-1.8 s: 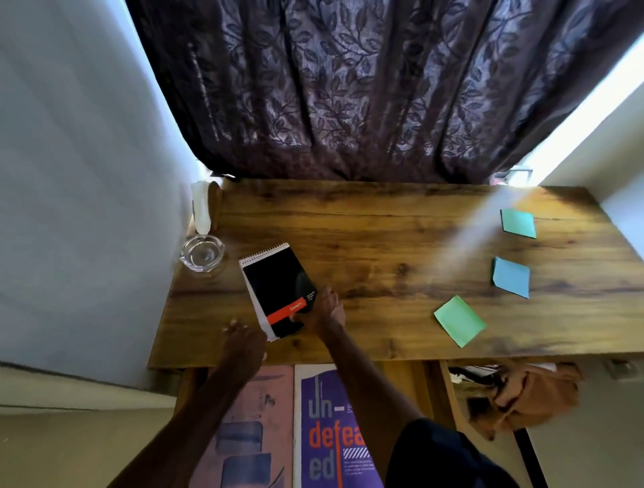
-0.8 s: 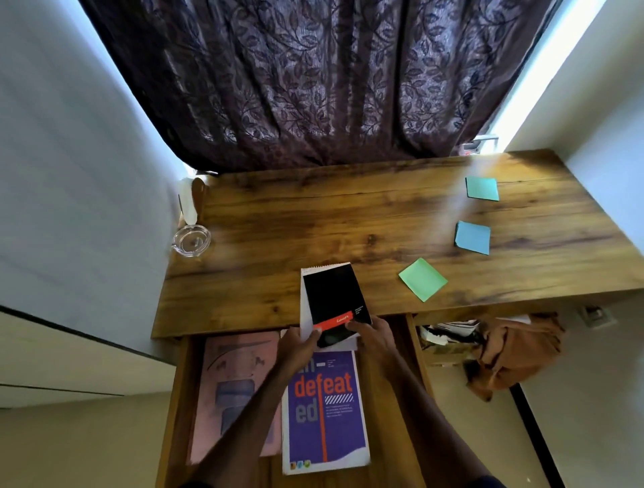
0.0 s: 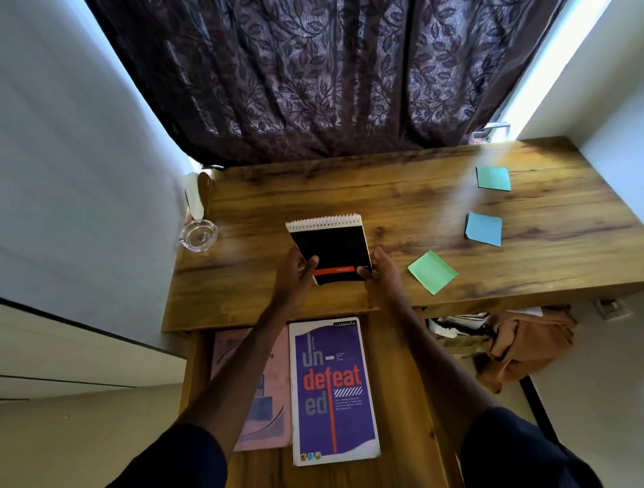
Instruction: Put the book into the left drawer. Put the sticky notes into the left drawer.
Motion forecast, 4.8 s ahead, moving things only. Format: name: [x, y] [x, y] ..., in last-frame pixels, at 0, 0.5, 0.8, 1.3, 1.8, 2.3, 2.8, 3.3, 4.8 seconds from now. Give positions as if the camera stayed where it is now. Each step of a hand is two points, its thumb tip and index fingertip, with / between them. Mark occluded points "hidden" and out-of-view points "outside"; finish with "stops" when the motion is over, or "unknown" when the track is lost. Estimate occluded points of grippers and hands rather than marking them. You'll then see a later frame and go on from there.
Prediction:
black spiral notebook with red stripe: [331, 251] [361, 281] [391, 369] [388, 365] [390, 366] [388, 357] stops
green sticky note pad: [433, 272] [433, 272] [433, 272] [433, 272] [433, 272] [433, 272] [433, 272] [433, 272] [441, 288]
left hand: [316, 260]/[313, 248] [340, 279]/[340, 284] [365, 365]/[361, 362] [375, 384]/[363, 353] [371, 405]/[374, 366] [361, 397]/[369, 359] [361, 389]/[371, 362] [376, 331]/[384, 290] [374, 334]/[381, 294]
right hand: [360, 270]/[362, 262] [382, 288]/[385, 275] [413, 371]/[418, 354] [395, 389]/[420, 355] [387, 413]/[395, 373] [386, 401]/[391, 361] [394, 375]/[394, 355] [420, 308]/[438, 276] [444, 311]/[443, 301]

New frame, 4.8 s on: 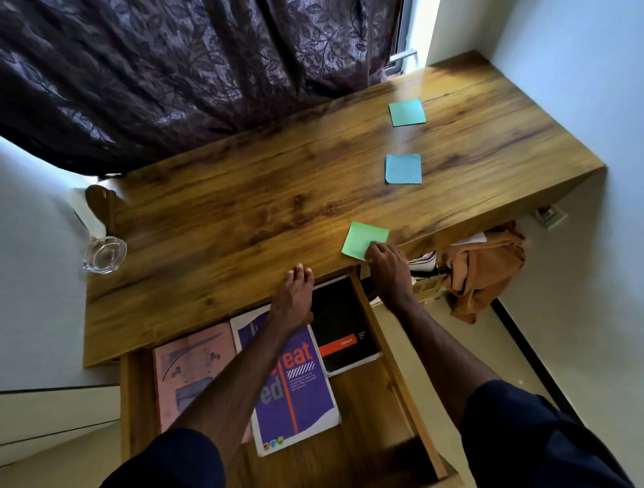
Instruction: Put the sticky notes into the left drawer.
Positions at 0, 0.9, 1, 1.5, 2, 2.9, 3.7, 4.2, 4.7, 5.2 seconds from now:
green sticky note pad: [365, 242] [370, 427] [370, 426] [373, 429] [374, 436] [379, 436] stops
green sticky note pad: [408, 113] [408, 113] [408, 113] [408, 113] [408, 113] [408, 113] [408, 113] [408, 113] [408, 122] [439, 154]
left hand: [308, 307]/[307, 265] [310, 414]/[314, 400] [312, 416]/[316, 401] [321, 431]/[321, 411] [327, 433]/[329, 410] [504, 332]/[507, 329] [416, 168]/[399, 157] [398, 164]/[385, 156] [383, 158]/[377, 161] [385, 164]/[377, 169]
right hand: [373, 265]/[370, 255] [380, 439]/[379, 411] [371, 424]/[378, 407] [364, 457]/[368, 420] [374, 457]/[377, 417] [598, 339]/[581, 325] [476, 172]/[465, 168] [431, 113]/[426, 111] [406, 124]/[416, 104] [439, 154]/[449, 139]

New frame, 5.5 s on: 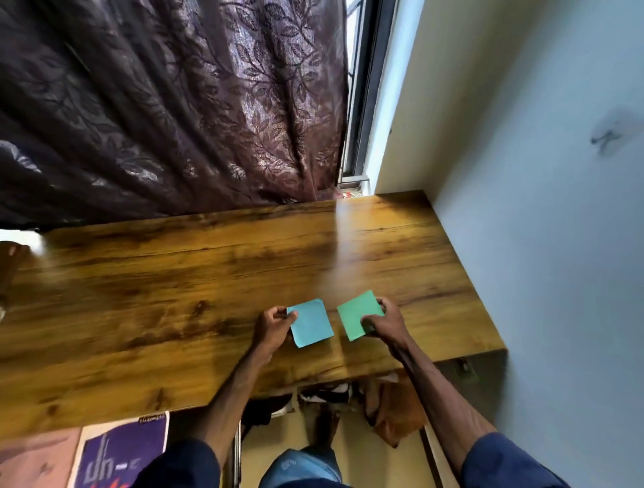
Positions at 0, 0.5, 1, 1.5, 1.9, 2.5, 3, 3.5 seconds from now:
blue sticky note pad: [310, 323] [324, 470] outside outside outside outside outside outside
green sticky note pad: [361, 315] [375, 477] outside outside outside outside outside outside
left hand: [296, 314]/[291, 315] [308, 448]/[304, 447] outside outside outside outside outside outside
right hand: [365, 322]/[368, 307] [384, 480]/[384, 463] outside outside outside outside outside outside

